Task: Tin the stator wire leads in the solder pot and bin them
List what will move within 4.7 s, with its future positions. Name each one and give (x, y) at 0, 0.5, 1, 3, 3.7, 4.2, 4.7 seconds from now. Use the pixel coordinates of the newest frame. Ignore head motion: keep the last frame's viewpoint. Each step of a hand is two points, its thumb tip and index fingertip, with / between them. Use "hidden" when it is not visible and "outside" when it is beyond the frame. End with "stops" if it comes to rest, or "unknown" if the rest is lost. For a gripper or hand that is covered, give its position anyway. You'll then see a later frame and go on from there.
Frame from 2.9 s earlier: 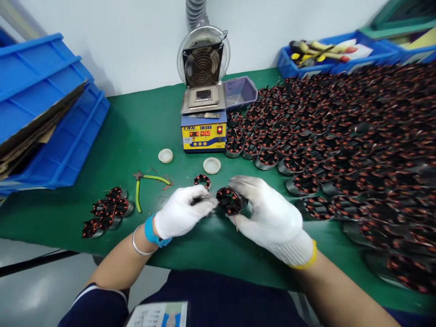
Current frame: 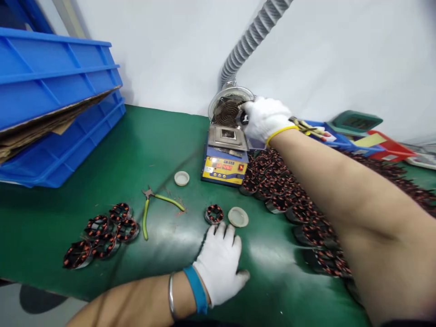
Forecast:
copper-wound stator: (243, 115) (252, 115) (235, 241) (197, 216) stops
copper-wound stator: hidden hidden hidden (259, 278) (263, 295) (242, 251) (247, 253)
left hand: (252, 274)/(238, 239) (245, 261)/(230, 230) outside/(276, 293) (250, 240)/(259, 273) (241, 232)/(249, 261) (268, 269)/(247, 239) (248, 260)/(250, 236)
right hand: (239, 114)/(256, 118) (239, 119)/(252, 127) (232, 252)/(233, 229) unknown

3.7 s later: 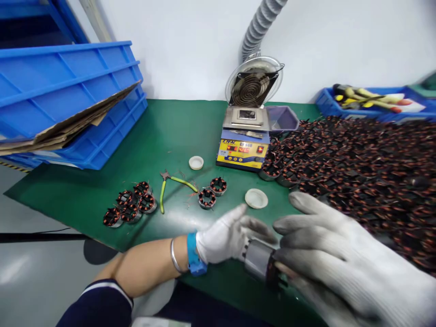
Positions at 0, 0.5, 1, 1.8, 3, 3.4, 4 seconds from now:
copper-wound stator: (261, 261) (246, 223) (256, 229) (278, 218) (276, 228) (282, 227) (273, 230)
left hand: (246, 206)/(254, 236) (273, 243)/(250, 212) (256, 237)/(258, 213) (255, 235)/(245, 236) (261, 225)/(243, 229) (246, 220)/(239, 217) (255, 219)/(245, 221)
right hand: (291, 260)/(276, 262) (299, 223)/(298, 223) (246, 237)/(241, 214) (279, 222)/(272, 205) (283, 234)/(271, 219) (279, 232)/(279, 218) (269, 231)/(270, 220)

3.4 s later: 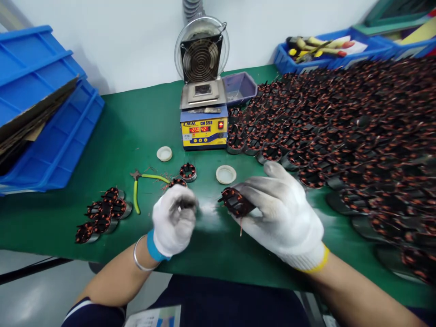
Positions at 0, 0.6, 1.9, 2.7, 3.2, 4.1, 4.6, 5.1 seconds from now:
copper-wound stator: (237, 201) (232, 205) (238, 172) (231, 106) (194, 64) (223, 164) (194, 194) (194, 194)
left hand: (202, 204)/(199, 202) (215, 199)/(208, 204) (245, 237)/(226, 231) (246, 241)/(228, 232) (238, 241)/(228, 230) (242, 244)/(234, 227) (247, 263)/(248, 224) (245, 239)/(244, 208)
right hand: (239, 205)/(234, 193) (231, 207)/(230, 196) (240, 179)/(234, 163) (226, 118)/(220, 112) (187, 61)/(207, 67) (215, 171)/(217, 144) (237, 196)/(240, 171) (267, 212)/(262, 197)

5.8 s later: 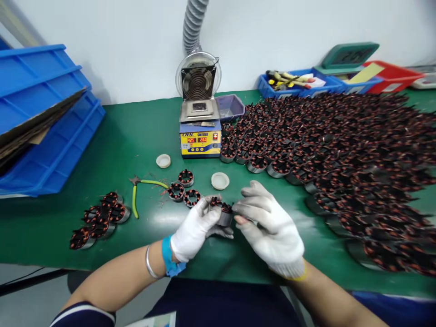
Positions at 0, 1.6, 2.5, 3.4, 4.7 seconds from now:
copper-wound stator: (221, 213) (225, 222) (241, 227) (233, 180) (193, 86)
left hand: (224, 208)/(222, 203) (237, 243)/(201, 183) (216, 209)/(208, 219) (242, 241)/(231, 241) (237, 229)/(228, 204)

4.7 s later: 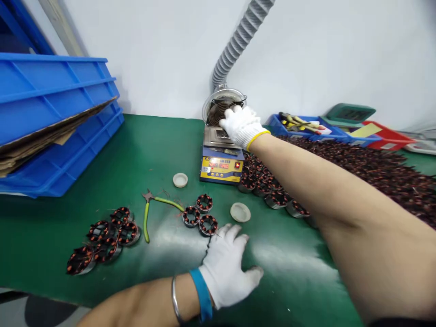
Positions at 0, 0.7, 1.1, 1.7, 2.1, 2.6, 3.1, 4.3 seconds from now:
copper-wound stator: (228, 115) (236, 110) (233, 152) (227, 236) stops
copper-wound stator: hidden hidden hidden hidden (334, 278) (277, 298) (271, 277) (283, 304)
left hand: (262, 273)/(249, 239) (260, 274)/(250, 244) (270, 300)/(261, 267) (255, 300)/(263, 269) (275, 300)/(271, 269) (265, 262)/(280, 303) (261, 255)/(260, 254) (254, 253)/(247, 274)
right hand: (228, 119)/(229, 121) (227, 113)/(243, 119) unknown

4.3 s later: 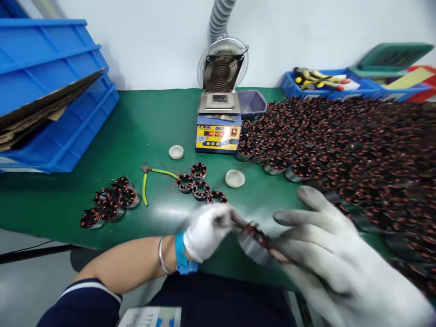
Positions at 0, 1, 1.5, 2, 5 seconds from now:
copper-wound stator: (255, 243) (255, 236) (262, 234) (269, 226) (282, 125)
left hand: (235, 207)/(229, 225) (271, 252)/(257, 224) (264, 253)/(249, 224) (255, 223)/(240, 233) (252, 253)/(246, 218)

